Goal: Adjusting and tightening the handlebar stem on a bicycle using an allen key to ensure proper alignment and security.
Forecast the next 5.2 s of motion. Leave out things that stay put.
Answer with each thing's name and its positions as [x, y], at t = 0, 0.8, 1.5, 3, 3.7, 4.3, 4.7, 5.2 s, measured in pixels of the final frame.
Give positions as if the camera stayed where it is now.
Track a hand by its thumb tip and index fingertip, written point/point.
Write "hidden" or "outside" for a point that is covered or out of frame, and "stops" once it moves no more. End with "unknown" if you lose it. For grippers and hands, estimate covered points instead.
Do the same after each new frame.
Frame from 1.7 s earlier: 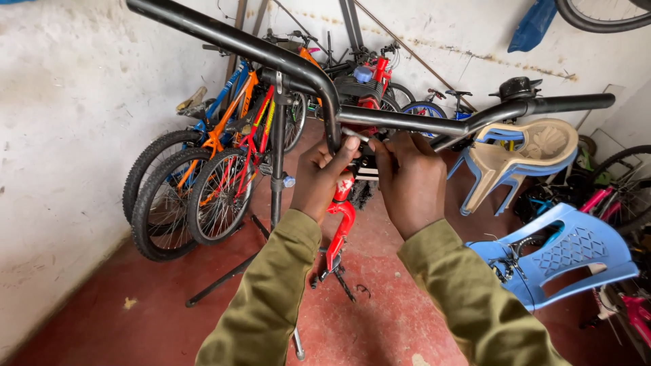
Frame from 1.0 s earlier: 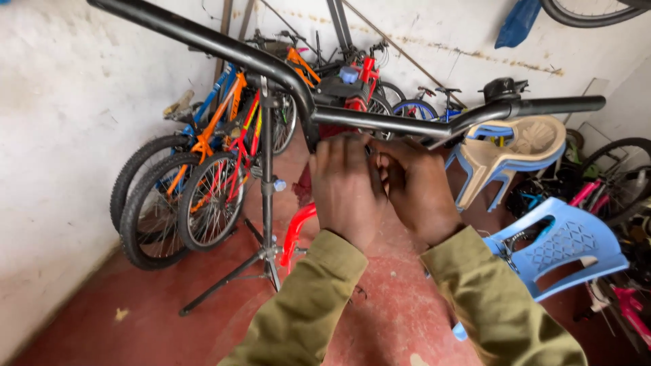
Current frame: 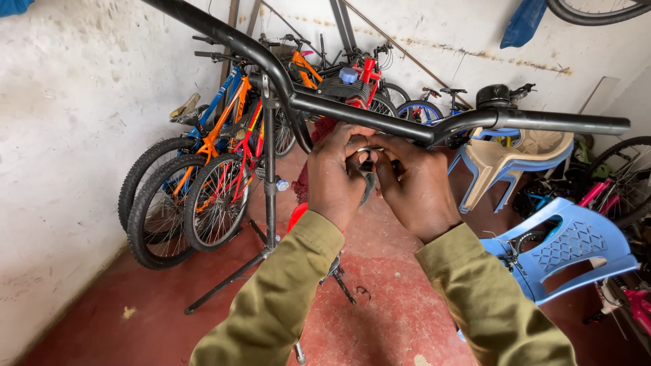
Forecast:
black bicycle handlebar with stem and red fork: [361, 117] [365, 119] [351, 117] [372, 125] [370, 123] [351, 121] stops
silver allen key: [368, 150] [366, 148] [337, 179] [373, 157] [379, 157] [371, 171] [363, 178] [369, 178]
left hand: [367, 154]/[377, 132] [339, 142]/[335, 148] [322, 120]/[342, 138] [337, 134]/[342, 136] [300, 84]/[295, 88] [279, 69]/[278, 75] [268, 63]/[271, 72] [273, 67]/[270, 70]
right hand: [381, 156]/[369, 138] [372, 145]/[372, 136] [343, 180]/[341, 170] [381, 153]/[390, 159] [389, 173]/[402, 180] [404, 193]/[367, 161] [381, 184]/[365, 184] [377, 180]/[356, 174]

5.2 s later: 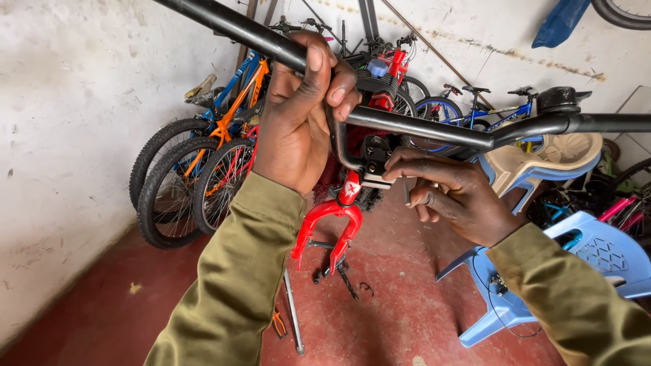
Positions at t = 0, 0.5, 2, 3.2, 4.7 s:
black bicycle handlebar with stem and red fork: [405, 125] [402, 125] [420, 129] [425, 133] [426, 139]
silver allen key: [406, 188] [372, 186] [375, 159] [420, 173] [373, 182]
left hand: [323, 58]/[317, 61] [315, 58]/[311, 59] [350, 80]/[347, 88] [351, 89]/[353, 95] [303, 25]/[322, 93]
right hand: [417, 192]/[390, 181] [368, 168]/[370, 170] [410, 158]/[388, 149] [394, 163]/[394, 166] [364, 209]/[379, 193]

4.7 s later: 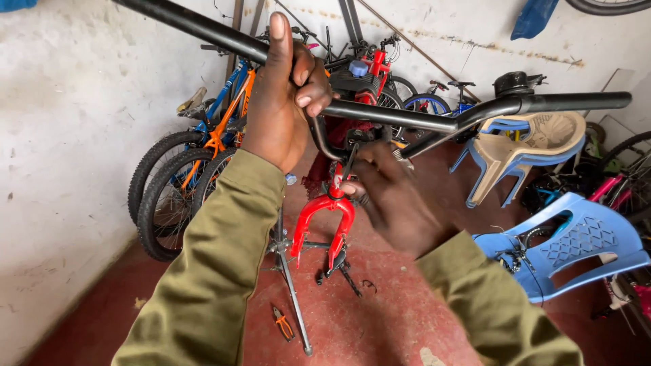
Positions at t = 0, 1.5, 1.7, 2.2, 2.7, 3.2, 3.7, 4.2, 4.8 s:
silver allen key: [350, 163] [331, 152] [332, 152] [343, 157] [353, 149] stops
left hand: [271, 25]/[295, 84] [306, 48]/[317, 101] [308, 51]/[316, 101] [311, 60]/[332, 91] [340, 135]/[351, 132] [336, 128]/[351, 135] [338, 130]/[347, 137] [333, 128]/[343, 134] [347, 134]/[352, 136]
right hand: [343, 187]/[356, 172] [328, 155]/[337, 137] [358, 148]/[341, 140] [373, 149]/[354, 133] [370, 153]/[362, 138] [376, 140]/[366, 133] [362, 139]/[348, 137] [364, 136]/[346, 134] [369, 146]/[353, 140]

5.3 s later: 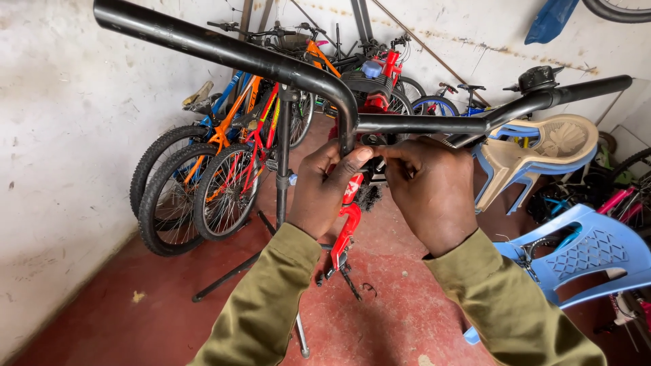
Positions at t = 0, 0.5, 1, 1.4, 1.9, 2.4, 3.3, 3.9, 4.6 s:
black bicycle handlebar with stem and red fork: [409, 124] [409, 124] [407, 123] [403, 124] [414, 136] [418, 135] [413, 127] [401, 130] [391, 130]
silver allen key: [381, 165] [380, 166] [375, 166] [371, 168] [380, 168] [382, 168] [410, 191] [395, 188] [387, 186]
left hand: [361, 158]/[363, 158] [365, 153]/[369, 153] [357, 145]/[364, 143] [355, 143]/[362, 138] [382, 120]/[376, 127] [428, 151]/[416, 113] [394, 161]/[373, 140] [412, 184]/[331, 123] [378, 164]/[349, 147]
right hand: [393, 160]/[379, 148] [387, 155]/[377, 147] [387, 158]/[373, 148] [383, 163]/[368, 154] [393, 178]/[391, 200] [396, 170]/[410, 187] [417, 200]/[396, 184] [413, 216]/[377, 157] [397, 213]/[365, 146]

